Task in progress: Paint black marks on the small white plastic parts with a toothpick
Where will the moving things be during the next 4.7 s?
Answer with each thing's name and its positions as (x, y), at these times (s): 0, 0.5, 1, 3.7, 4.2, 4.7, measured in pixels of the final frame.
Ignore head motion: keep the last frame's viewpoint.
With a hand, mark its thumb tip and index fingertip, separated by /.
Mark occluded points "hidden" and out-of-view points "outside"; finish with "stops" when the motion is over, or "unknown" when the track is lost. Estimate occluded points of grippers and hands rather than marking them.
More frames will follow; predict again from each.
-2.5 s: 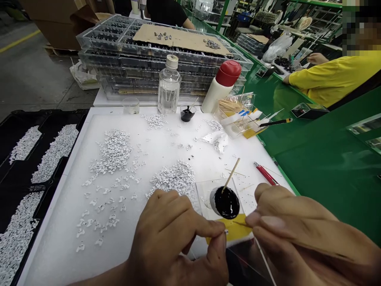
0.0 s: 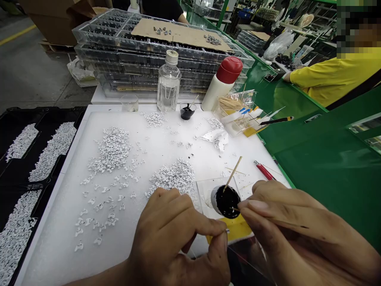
wooden toothpick with black tip: (277, 222) (277, 222) (283, 256) hidden hidden hidden
right hand: (242, 204)/(253, 208) (239, 203)/(246, 206) (248, 239)/(252, 237) unknown

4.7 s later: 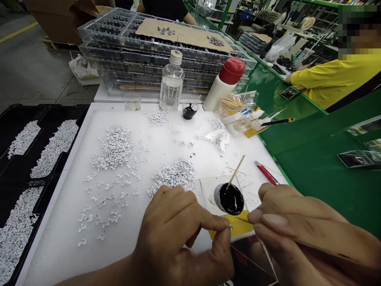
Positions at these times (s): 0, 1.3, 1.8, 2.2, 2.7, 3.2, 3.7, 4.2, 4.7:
wooden toothpick with black tip: hidden hidden hidden hidden (270, 193) (309, 179) (313, 149) (317, 118) (308, 119)
small white plastic part: (230, 227) hidden (182, 165) hidden hidden hidden hidden hidden hidden
crumpled white tissue: (218, 139) (218, 139) (218, 139) (218, 139) (218, 139) (225, 134) (263, 130) (227, 120) (266, 130)
left hand: (206, 214)/(219, 233) (206, 226)/(218, 242) (176, 165)/(174, 165) (169, 155)/(164, 149) (185, 142)/(181, 136) (233, 134)/(228, 128) (281, 122)/(270, 119) (245, 105)/(239, 103) (286, 119)/(279, 115)

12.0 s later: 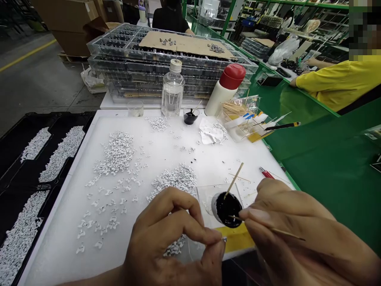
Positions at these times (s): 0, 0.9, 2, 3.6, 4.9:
wooden toothpick with black tip: (269, 228) (280, 267) (276, 265) hidden (278, 264)
right hand: (241, 219)/(247, 217) (248, 246)/(244, 247) outside/(251, 251) unknown

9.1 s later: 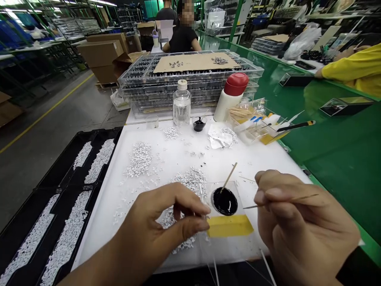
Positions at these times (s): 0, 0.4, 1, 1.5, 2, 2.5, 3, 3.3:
wooden toothpick with black tip: (280, 201) (270, 209) (262, 214) (255, 214) (251, 210) (263, 231) (257, 228) (258, 229)
small white plastic part: hidden hidden (215, 219) (225, 221) stops
left hand: (206, 221)/(209, 219) (217, 223)/(218, 229) (201, 213)/(211, 219) (209, 213)/(217, 220) (209, 213)/(216, 222) (209, 214)/(215, 225) stops
right hand: (264, 199)/(265, 196) (251, 208)/(251, 200) (241, 209)/(243, 205) (242, 208)/(238, 204) (237, 206)/(232, 199) (245, 227)/(234, 215) (234, 229)/(234, 218) (235, 259)/(246, 231)

